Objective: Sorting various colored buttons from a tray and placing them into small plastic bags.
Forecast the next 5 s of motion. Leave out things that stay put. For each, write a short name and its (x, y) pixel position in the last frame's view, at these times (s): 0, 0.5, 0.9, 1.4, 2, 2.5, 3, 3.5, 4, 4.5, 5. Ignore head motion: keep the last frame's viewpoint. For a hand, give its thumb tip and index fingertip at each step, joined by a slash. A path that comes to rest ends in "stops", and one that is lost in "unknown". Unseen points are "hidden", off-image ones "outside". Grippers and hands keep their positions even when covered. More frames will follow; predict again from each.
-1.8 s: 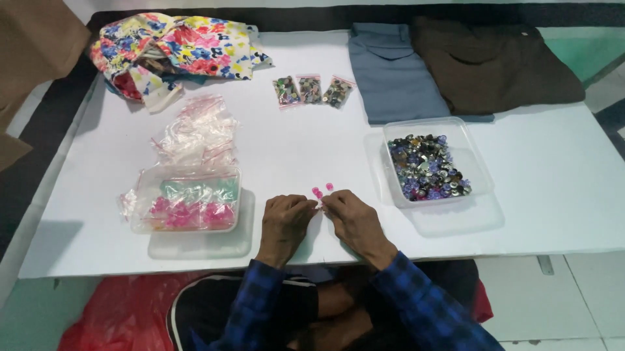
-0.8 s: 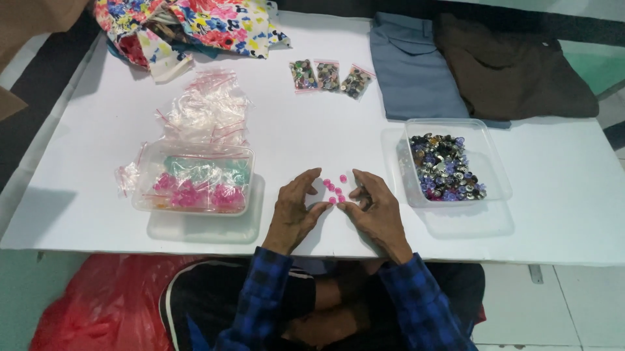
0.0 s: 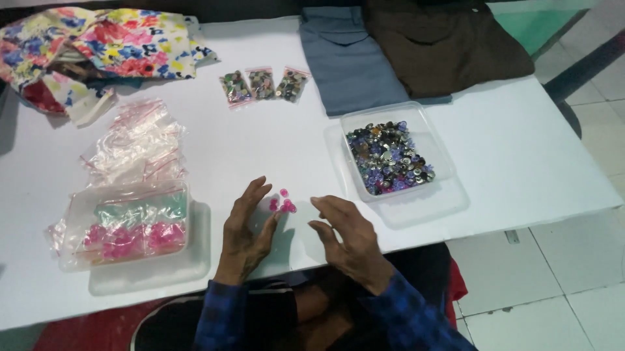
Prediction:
left hand: (279, 213)/(271, 184) (359, 164)/(365, 155) (354, 159)/(361, 152) (357, 157)/(368, 151) (356, 157)/(363, 151) (354, 155)/(354, 155) (360, 148)/(362, 152) (355, 137)/(363, 134) (357, 135)/(365, 132) (357, 136)/(365, 124) (358, 132)/(363, 124)
right hand: (313, 222)/(313, 200) (378, 165)/(367, 165) (376, 156)/(360, 156) (370, 155)/(360, 161) (365, 159)/(361, 156) (378, 150)/(372, 143) (389, 140)/(384, 131) (414, 156)/(396, 157) (410, 139)/(387, 135) (381, 143)/(368, 139) (394, 135)/(393, 127)

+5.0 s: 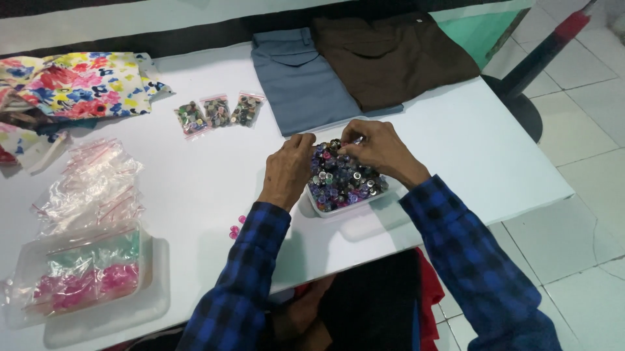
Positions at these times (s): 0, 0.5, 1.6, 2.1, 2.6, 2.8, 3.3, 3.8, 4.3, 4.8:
small clear zip bag: hidden hidden hidden hidden hidden hidden hidden hidden (112, 194) (128, 170)
left hand: (309, 151)/(313, 142) (275, 146)/(276, 139) (220, 250)/(218, 243) (230, 249)/(229, 236) (228, 249)/(219, 228) (232, 246)/(227, 226) (207, 242)/(201, 227) (180, 239)/(157, 217) (183, 239)/(174, 227) (183, 229)/(161, 212)
right hand: (342, 151)/(341, 143) (329, 157)/(326, 152) (248, 243)/(239, 242) (241, 247)/(229, 237) (234, 250)/(233, 217) (233, 249)/(228, 224) (234, 243)/(229, 221) (141, 196)/(123, 182) (129, 191)/(119, 185) (145, 170)/(142, 171)

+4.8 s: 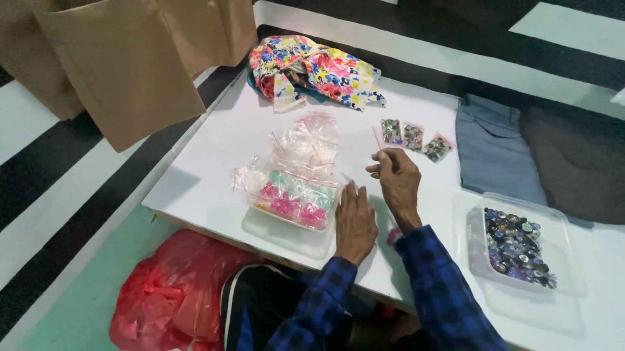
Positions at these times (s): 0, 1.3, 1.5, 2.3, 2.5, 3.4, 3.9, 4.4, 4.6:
small clear zip bag: (370, 148) (428, 227) (433, 235) (434, 244) (433, 244) (432, 267) (424, 248) (389, 237) (392, 238)
left hand: (371, 209)/(363, 187) (444, 237)/(436, 234) (433, 231)/(434, 231) (435, 242)/(430, 247) (410, 243)/(425, 243) (417, 282)/(419, 269) (412, 252)/(413, 251) (380, 242)/(384, 228) (387, 244)/(391, 228)
right hand: (382, 155)/(376, 154) (433, 240)/(431, 233) (441, 242)/(438, 228) (447, 259)/(441, 246) (448, 261)/(443, 251) (456, 285)/(442, 274) (446, 264)/(436, 252) (420, 250)/(404, 225) (411, 241)/(403, 234)

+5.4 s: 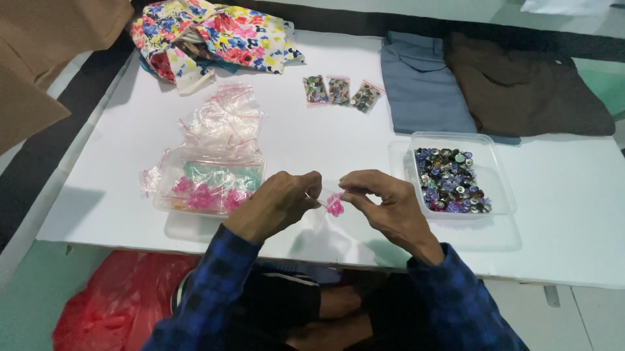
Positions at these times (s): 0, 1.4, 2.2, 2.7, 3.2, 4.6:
bunch of pink buttons: (334, 206) (334, 206) (334, 206) (323, 206) (323, 207) (320, 200)
right hand: (344, 196)/(341, 182) (331, 195)/(323, 180) (350, 204)/(346, 196) (331, 195)/(321, 186) (334, 194)/(328, 181) (319, 209)/(331, 165)

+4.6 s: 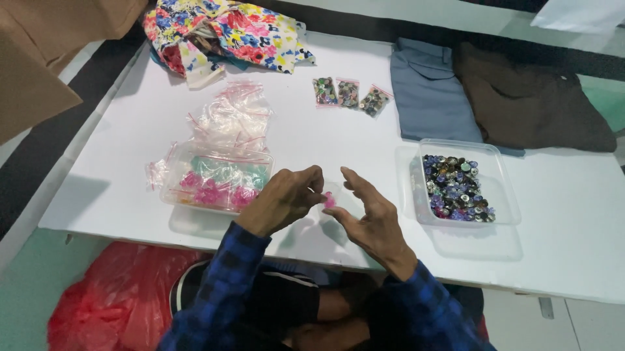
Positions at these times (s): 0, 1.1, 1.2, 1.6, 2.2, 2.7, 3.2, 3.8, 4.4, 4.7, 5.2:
bunch of pink buttons: (328, 201) (337, 206) (334, 212) (329, 205) (306, 205) (194, 193) (208, 195) stops
small clear zip bag: (329, 196) (338, 199) (335, 203) (332, 191) (305, 184) (188, 181) (205, 181) stops
left hand: (319, 200)/(320, 191) (341, 197)/(336, 194) (340, 195)/(336, 193) (326, 179)/(320, 181) (290, 207)/(273, 177) (174, 186)/(163, 174) (196, 188)/(187, 177) (185, 191)/(178, 174) (205, 195)/(197, 180) (211, 200)/(202, 183) (214, 202)/(208, 186)
right hand: (328, 210)/(343, 167) (349, 193)/(344, 190) (350, 194)/(343, 188) (337, 201)/(332, 194) (308, 174)/(306, 167) (197, 161)/(202, 162) (201, 181)/(191, 156) (204, 163)/(201, 147) (212, 186)/(213, 166) (218, 185)/(219, 164) (220, 190)/(222, 169)

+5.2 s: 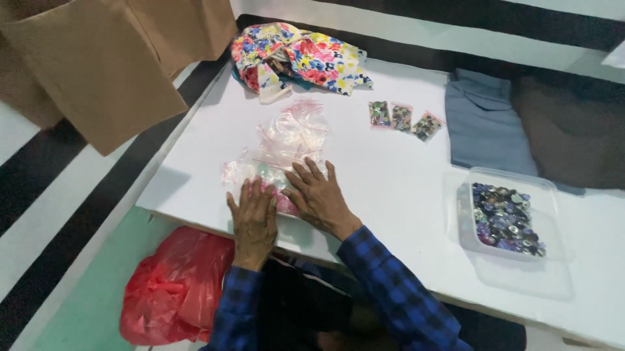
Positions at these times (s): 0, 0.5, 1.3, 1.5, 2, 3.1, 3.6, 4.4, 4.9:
left hand: (277, 201)/(273, 187) (275, 200)/(273, 181) (422, 219)/(426, 210) (494, 233)/(499, 230) (477, 225)/(485, 226) (491, 217)/(498, 216) (486, 219)/(488, 220) (510, 208)/(510, 203) (512, 197)/(514, 191)
right hand: (283, 192)/(284, 174) (292, 188)/(293, 169) (471, 207)/(459, 189) (541, 234)/(515, 231) (521, 237)/(498, 233) (515, 217)/(509, 207) (526, 214)/(517, 207) (522, 218)/(515, 211) (507, 222)/(498, 222)

